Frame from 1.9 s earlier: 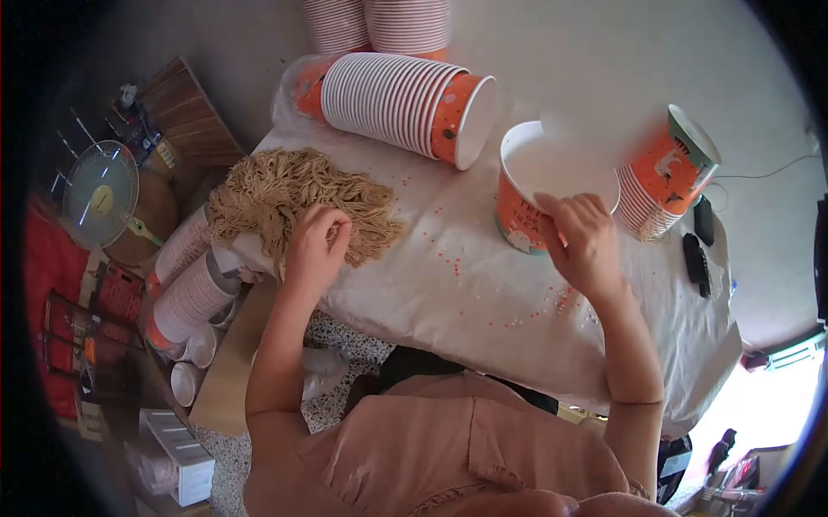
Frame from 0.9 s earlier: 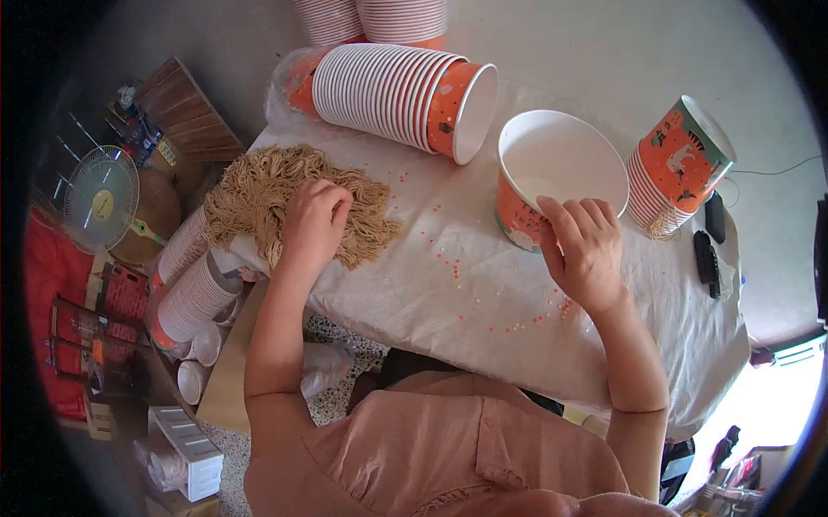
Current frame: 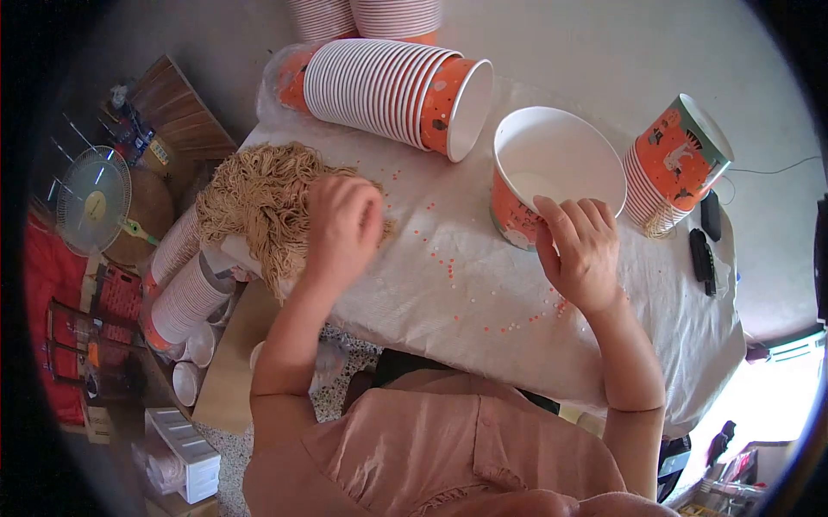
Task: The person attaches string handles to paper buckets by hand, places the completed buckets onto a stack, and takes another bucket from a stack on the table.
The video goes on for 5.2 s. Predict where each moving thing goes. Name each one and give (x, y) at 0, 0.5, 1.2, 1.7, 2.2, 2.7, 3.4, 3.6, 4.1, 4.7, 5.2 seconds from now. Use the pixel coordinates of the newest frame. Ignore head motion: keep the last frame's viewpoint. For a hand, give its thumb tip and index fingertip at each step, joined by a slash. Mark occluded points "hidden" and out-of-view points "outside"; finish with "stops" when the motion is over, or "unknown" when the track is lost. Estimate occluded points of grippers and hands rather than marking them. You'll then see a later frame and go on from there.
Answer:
orange and green paper bucket: (552, 174) (580, 181) (579, 175) (581, 176) (580, 179) (576, 185) (559, 180) (562, 182) (582, 190) (580, 192) (575, 191)
left hand: (376, 206)/(374, 202) (563, 239)/(561, 238) (530, 215)/(529, 219) (543, 239)/(542, 228) (543, 247)/(542, 240) (539, 236)/(536, 230) (529, 222)/(524, 217) (530, 231)/(525, 228) (523, 230)/(520, 223) (530, 227)/(523, 222) (531, 224)/(525, 219)
right hand: (545, 228)/(542, 200) (560, 235)/(568, 217) (552, 236)/(556, 215) (554, 233)/(564, 218) (546, 238)/(555, 219) (630, 233)/(631, 211) (588, 237)/(589, 208) (582, 234)/(584, 218) (568, 239)/(568, 221) (561, 241)/(561, 224) (555, 219)/(548, 212)

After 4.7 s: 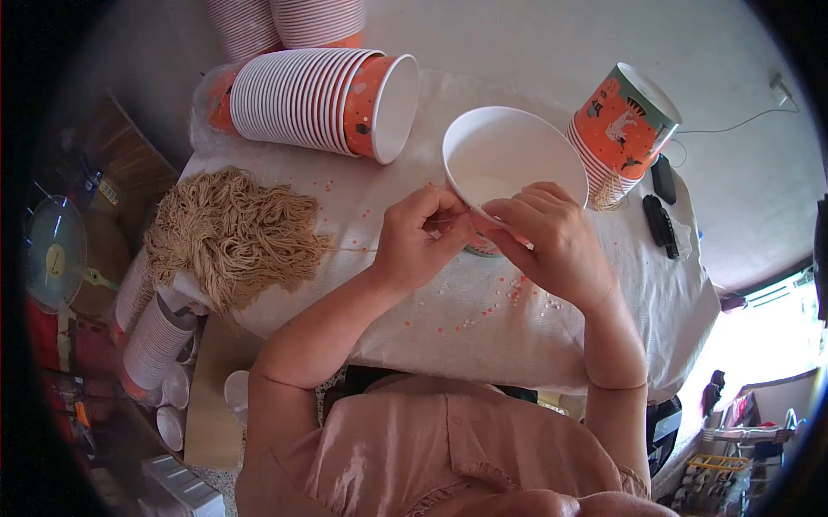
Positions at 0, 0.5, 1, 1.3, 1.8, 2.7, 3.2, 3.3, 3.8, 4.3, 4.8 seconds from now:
piece of tan twine: (365, 251) (363, 251) (496, 197) (557, 204) (529, 208) (501, 197) (508, 230) (528, 236) (468, 247) (467, 238) (465, 258)
left hand: (466, 221)/(456, 217) (466, 217)/(458, 213) (458, 212)/(454, 202) (461, 209)/(460, 201) (446, 208)/(472, 205) (447, 190)/(457, 191) (472, 224)/(474, 217) (462, 205)/(465, 205) (450, 191)/(457, 196) (461, 209)/(465, 200) (463, 214)/(469, 211)
right hand: (498, 232)/(495, 214) (490, 209)/(482, 202) (649, 180)/(647, 167) (704, 211)/(707, 214) (574, 215)/(576, 196) (515, 196)/(507, 187) (499, 199)/(491, 189) (512, 183)/(507, 172) (489, 219)/(492, 194) (528, 191)/(532, 183) (490, 218)/(491, 204)

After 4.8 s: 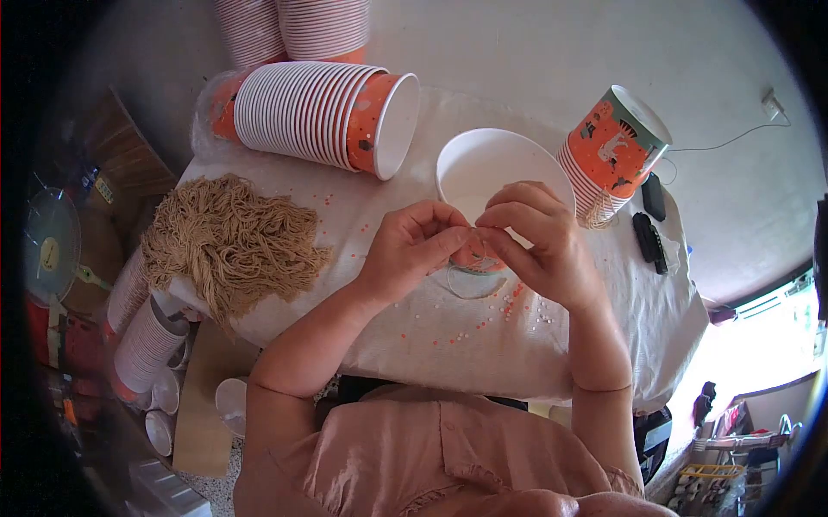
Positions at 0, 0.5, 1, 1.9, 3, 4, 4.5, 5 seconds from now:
left hand: (462, 232)/(467, 229) (471, 247)/(472, 234) (464, 241)/(463, 235) (458, 231)/(459, 229) (448, 217)/(455, 222) (465, 233)/(467, 229) stops
right hand: (488, 236)/(489, 224) (480, 240)/(488, 228) (479, 240)/(489, 237) (472, 243)/(486, 227) (479, 243)/(482, 232) (478, 242)/(482, 230) (486, 231)/(489, 224) (488, 228)/(490, 222)

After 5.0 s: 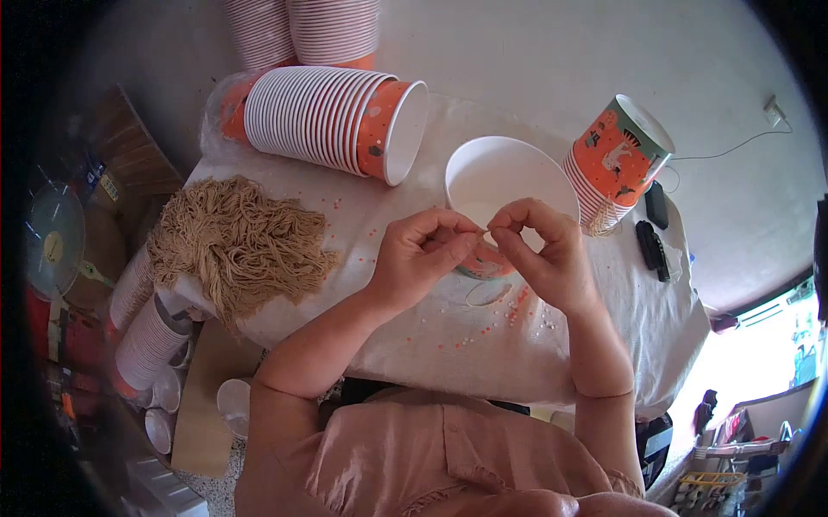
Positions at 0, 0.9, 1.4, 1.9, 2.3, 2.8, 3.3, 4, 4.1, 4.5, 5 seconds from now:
piece of tan twine: (481, 278) (475, 267) (480, 267) (479, 271) (474, 269) (482, 265) (477, 299) (459, 299) stops
left hand: (469, 240)/(474, 229) (468, 239)/(470, 231) (470, 242)/(473, 235) (473, 246)/(472, 232) (473, 245)/(471, 236) (471, 260)/(473, 252) (454, 231)/(456, 230) (478, 259)/(484, 260) (476, 250)/(478, 252) (465, 231)/(465, 231) (465, 235)/(468, 241)
right hand: (496, 234)/(497, 228) (505, 234)/(509, 230) (517, 229)/(522, 229) (510, 237)/(516, 233) (496, 251)/(504, 234) (498, 266)/(500, 264) (497, 349)/(493, 349) (466, 330)/(478, 327) (467, 326)/(479, 325) (465, 334)/(467, 331) (469, 325)/(479, 324)

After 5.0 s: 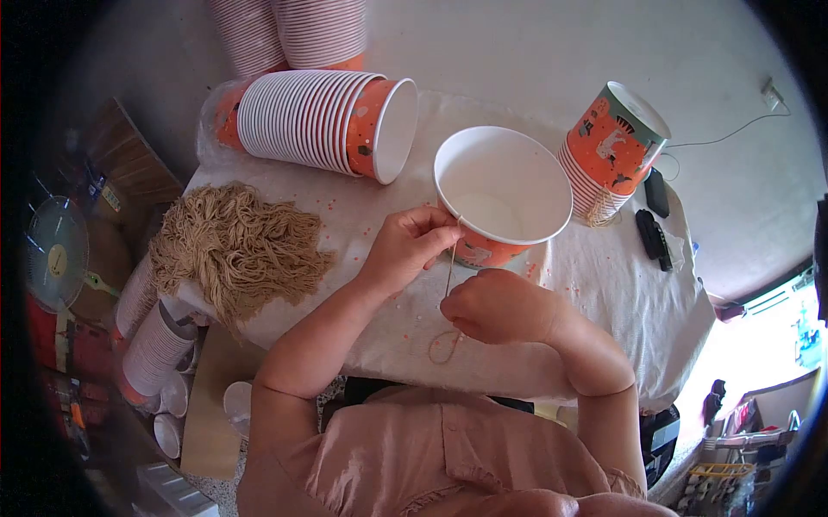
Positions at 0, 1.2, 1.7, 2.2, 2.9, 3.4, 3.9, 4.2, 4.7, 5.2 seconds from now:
orange and green paper bucket: (499, 196) (500, 197) (501, 197) (503, 197) (508, 198) (507, 197) (513, 200) (550, 196) (553, 206) (553, 206)
piece of tan twine: (448, 291) (436, 291) (440, 287) (440, 286) (431, 291) (439, 294) (544, 198) (590, 196) (587, 182) (542, 194)
left hand: (454, 230)/(458, 235) (461, 228)/(459, 234) (458, 228)/(460, 231) (463, 230)/(463, 233) (459, 222)/(454, 229) (447, 219)/(451, 217) (502, 283)/(519, 265) (486, 217)/(479, 196) (453, 155)/(456, 145) (520, 242)/(533, 249)
right hand: (464, 320)/(474, 319) (448, 327)/(449, 325) (454, 317)/(460, 314) (451, 317)/(458, 314) (443, 324)/(444, 321) (463, 303)/(467, 301) (553, 203)/(550, 207) (625, 214)/(611, 222) (597, 209)/(588, 204) (574, 190)/(567, 188)

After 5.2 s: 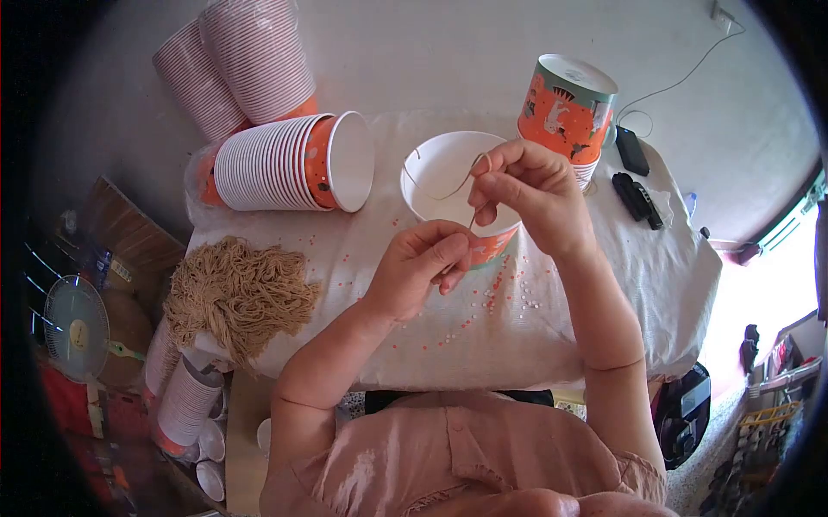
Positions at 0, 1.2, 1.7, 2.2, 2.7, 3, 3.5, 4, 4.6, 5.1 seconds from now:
orange and green paper bucket: (464, 198) (464, 198) (465, 196) (459, 186) (478, 163) (491, 165) (492, 167) (492, 169) (478, 188) (470, 191)
piece of tan twine: (459, 189) (426, 206) (454, 220) (446, 186) (459, 154) (486, 154) (489, 153) (491, 152) (481, 163) (473, 168)
left hand: (455, 238)/(474, 241) (447, 239)/(442, 234) (467, 250)/(460, 230) (429, 215)/(423, 190) (434, 234)/(444, 223) (436, 237)/(447, 227) (436, 241)/(445, 230) (439, 242)/(448, 230) (443, 232)/(437, 220) (432, 223)/(426, 216)
right hand: (482, 177)/(476, 177) (459, 241)/(437, 202) (499, 184)/(495, 181) (488, 195)/(490, 193) (487, 221)/(489, 218) (487, 229)/(488, 225) unknown

